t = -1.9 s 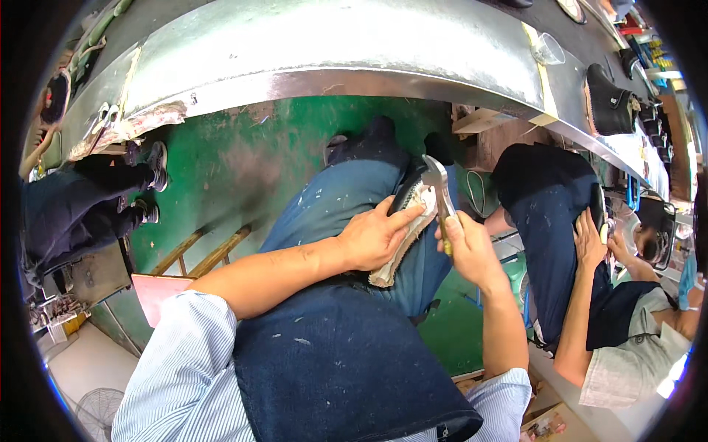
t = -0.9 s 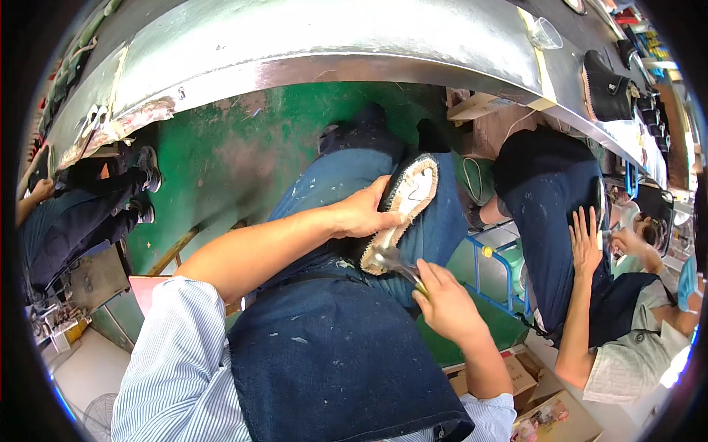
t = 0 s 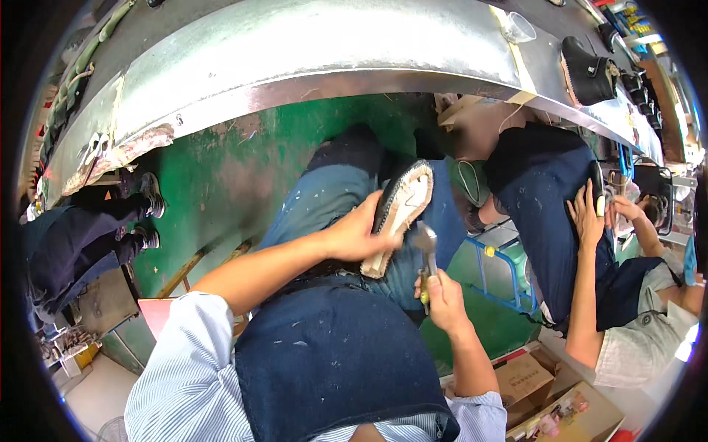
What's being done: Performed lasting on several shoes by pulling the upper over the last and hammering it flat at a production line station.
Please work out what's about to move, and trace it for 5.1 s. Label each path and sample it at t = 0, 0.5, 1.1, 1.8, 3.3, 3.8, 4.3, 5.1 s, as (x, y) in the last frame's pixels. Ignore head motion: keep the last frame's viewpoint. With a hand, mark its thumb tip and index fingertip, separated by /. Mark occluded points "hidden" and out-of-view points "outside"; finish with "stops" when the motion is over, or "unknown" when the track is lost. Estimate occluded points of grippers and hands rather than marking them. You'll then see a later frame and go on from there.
black ankle boot with rope loop: (397, 218) (371, 230) (369, 199) (364, 217) outside stops
lasting pliers with yellow handles: (427, 263) (392, 289) (392, 289) (392, 289) (392, 289) hidden hidden (392, 256)
left hand: (398, 241)/(387, 192) (366, 182)/(399, 203) (364, 165)/(391, 180) (361, 164)/(403, 182) outside outside outside outside
right hand: (421, 283)/(417, 284) (423, 254)/(434, 222) (400, 174)/(379, 170) (430, 164)/(391, 158) (412, 224)/(421, 211) (599, 199)/(585, 185) (417, 214)/(420, 211) (383, 270)/(396, 256)

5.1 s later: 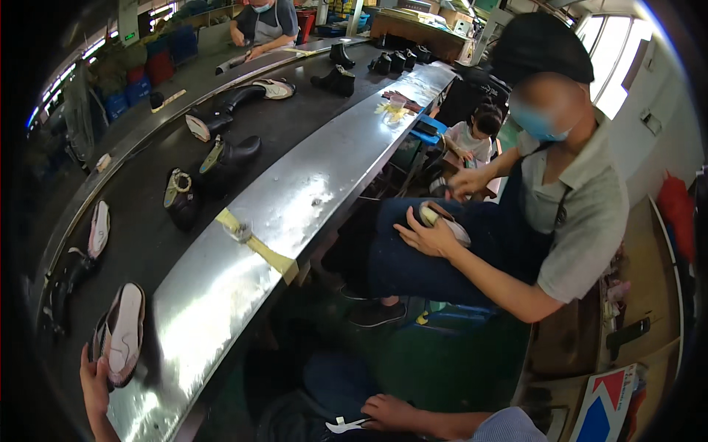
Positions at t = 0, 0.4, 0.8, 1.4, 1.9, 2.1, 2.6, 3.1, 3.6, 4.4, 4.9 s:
lasting pliers with yellow handles: (352, 425) (355, 417) (375, 402) (345, 329) (420, 373) (430, 367) (355, 375) (378, 354) (389, 393) (375, 395) (366, 388)
black ankle boot on last, white insole: (125, 333) (143, 409) (140, 414) (140, 414) (140, 414) (140, 414) (150, 412) (334, 438) (314, 430) (327, 437) (327, 431)
black ankle boot on last, white insole: (102, 340) (115, 415) (122, 428) stops
left hand: (100, 361)/(83, 341) outside/(130, 439) (266, 436)/(276, 432) (197, 424)/(192, 415) outside outside (157, 426)/(125, 405) (357, 439)/(327, 405) (295, 399)/(284, 380) (316, 423)/(294, 395) (310, 414)/(292, 387)
right hand: (366, 427)/(363, 411) (376, 438)/(375, 416) (386, 427)/(374, 412) (354, 357)/(358, 345) (433, 401)/(432, 391) (436, 402)/(439, 388) (371, 402)/(376, 387) (382, 390)/(376, 379) (400, 437)/(386, 423) outside/(366, 429) (370, 434)/(356, 428)

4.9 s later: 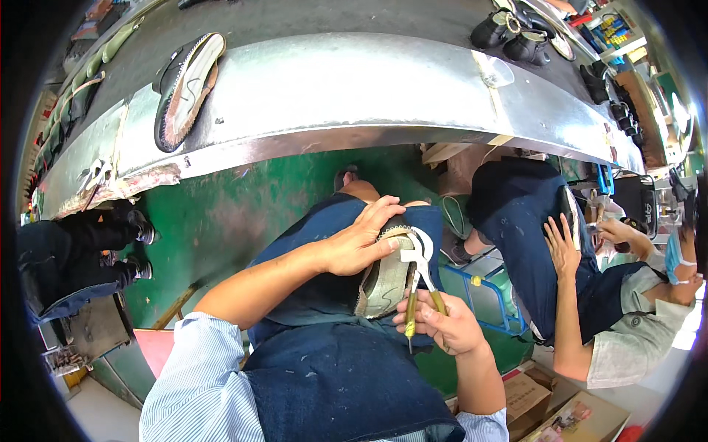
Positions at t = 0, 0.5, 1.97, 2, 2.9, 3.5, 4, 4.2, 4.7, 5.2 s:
lasting pliers with yellow handles: (420, 276) (415, 267) (462, 271) (466, 272) (418, 290) (425, 271) (441, 306) (430, 308) (415, 313) (427, 327)
black ankle boot on last, white insole: (387, 273) (384, 265) (414, 262) (417, 261) (397, 249) (399, 268) (379, 253) (369, 259) (370, 266) (370, 275)
left hand: (395, 245)/(402, 211) (387, 237)/(399, 209) (364, 305)/(371, 247) (360, 301)/(373, 248) (388, 211)/(401, 225) (391, 238)/(400, 241) (370, 223)/(391, 228) (370, 226)/(378, 229) (376, 233)/(380, 235) (393, 244)/(378, 244)
right hand: (424, 310)/(407, 295) (417, 286)/(420, 270) (420, 291)/(426, 276) (424, 293)/(429, 279) (415, 313)/(409, 303) (423, 290)/(423, 284) (427, 325)/(427, 316) (424, 334)/(422, 328) (428, 338)/(438, 312) (448, 362)/(451, 342)

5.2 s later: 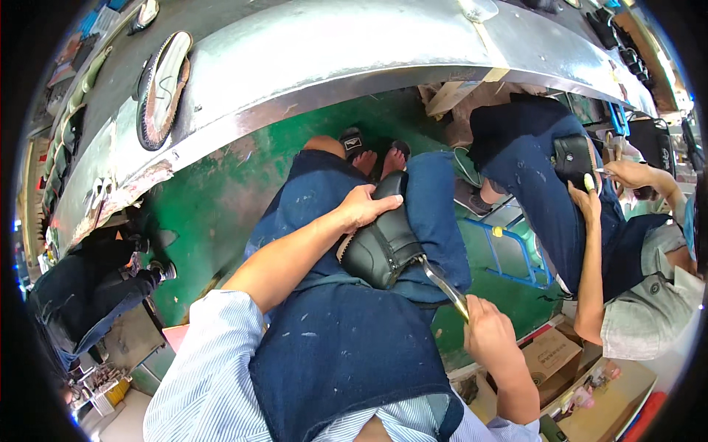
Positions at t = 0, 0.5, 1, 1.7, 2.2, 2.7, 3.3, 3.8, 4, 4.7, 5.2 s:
lasting pliers with yellow handles: (445, 285) (443, 274) (452, 257) (504, 278) (453, 215) (456, 250) (420, 256) (423, 232) (433, 257) (427, 241) (420, 241)
black ankle boot on last, white insole: (379, 234) (377, 234) (383, 238) (372, 222) (384, 210) (391, 219) (399, 228) (409, 217) (407, 217) (411, 220) (403, 209)
left hand: (401, 199)/(387, 202) (391, 195)/(381, 195) (402, 198)/(386, 197) (374, 178)/(378, 189) (333, 161)/(367, 161) (400, 214)/(387, 185) (382, 212)/(384, 205) (390, 218)/(387, 208) (386, 238)/(383, 226) (386, 199)/(391, 189) (390, 203)/(390, 178)
right hand: (471, 321)/(472, 299) (467, 310)/(467, 285) (495, 277)/(491, 268) (473, 303)/(488, 271) (406, 257)/(433, 223) (442, 268)/(445, 255) (421, 279)/(411, 271) (419, 262)/(413, 258) (435, 286)/(435, 270) (442, 266)/(450, 256) (412, 266)/(415, 257)

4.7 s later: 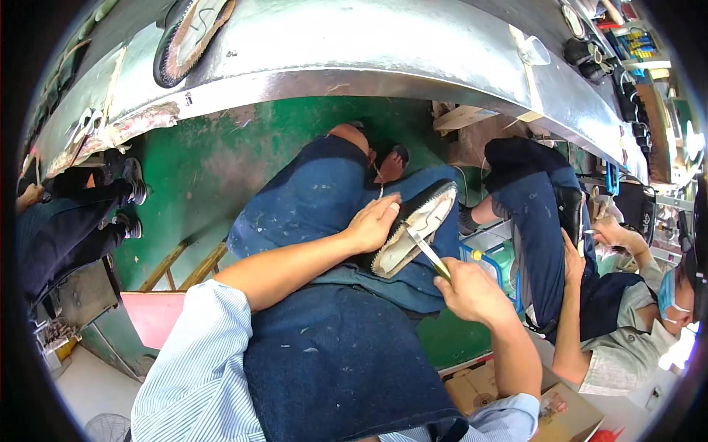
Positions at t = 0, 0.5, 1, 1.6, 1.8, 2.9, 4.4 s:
lasting pliers with yellow handles: (428, 253) (417, 251) (439, 231) (456, 213) (439, 193) (407, 261) (445, 261)
black ankle boot on last, white insole: (413, 229) (409, 216) (412, 212) (410, 212) (407, 213) (402, 213) (408, 227)
left hand: (395, 203)/(399, 193) (400, 208)/(401, 183) (404, 214)/(400, 176) (404, 208)/(417, 184) (403, 215)/(421, 193) (409, 216)/(402, 189) (386, 275)/(378, 207)
right hand: (439, 279)/(446, 272) (405, 274)/(408, 265) (434, 245)/(423, 245) (465, 225)/(447, 233) (443, 206)/(446, 219) (427, 278)/(427, 254) (436, 274)/(429, 267)

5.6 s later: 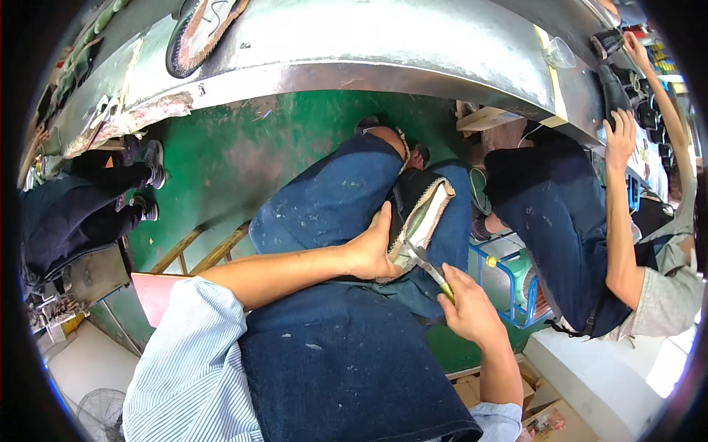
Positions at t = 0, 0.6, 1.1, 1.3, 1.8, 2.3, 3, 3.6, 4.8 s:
lasting pliers with yellow handles: (429, 270) (433, 255) (415, 253) (421, 260) (439, 234) (453, 242) (437, 234) (429, 249) hidden
black ankle boot on last, white insole: (416, 223) (416, 219) (415, 211) (426, 214) (420, 216) (422, 213) (423, 215) (416, 219) (383, 219)
left hand: (402, 269)/(383, 200) (397, 269)/(389, 203) (387, 200)/(386, 193) (404, 209)/(403, 190) (407, 225)/(408, 193) (409, 234)/(431, 209) (403, 268)/(423, 241) (400, 243)/(388, 199) (396, 239)/(390, 204)
right hand: (441, 297)/(445, 267) (444, 282)/(452, 274) (419, 271)/(423, 258) (425, 287)/(432, 272) (454, 257)/(458, 233) (450, 268)/(446, 263) (439, 253)/(442, 251) (434, 268)/(435, 273) (363, 284)/(391, 234)

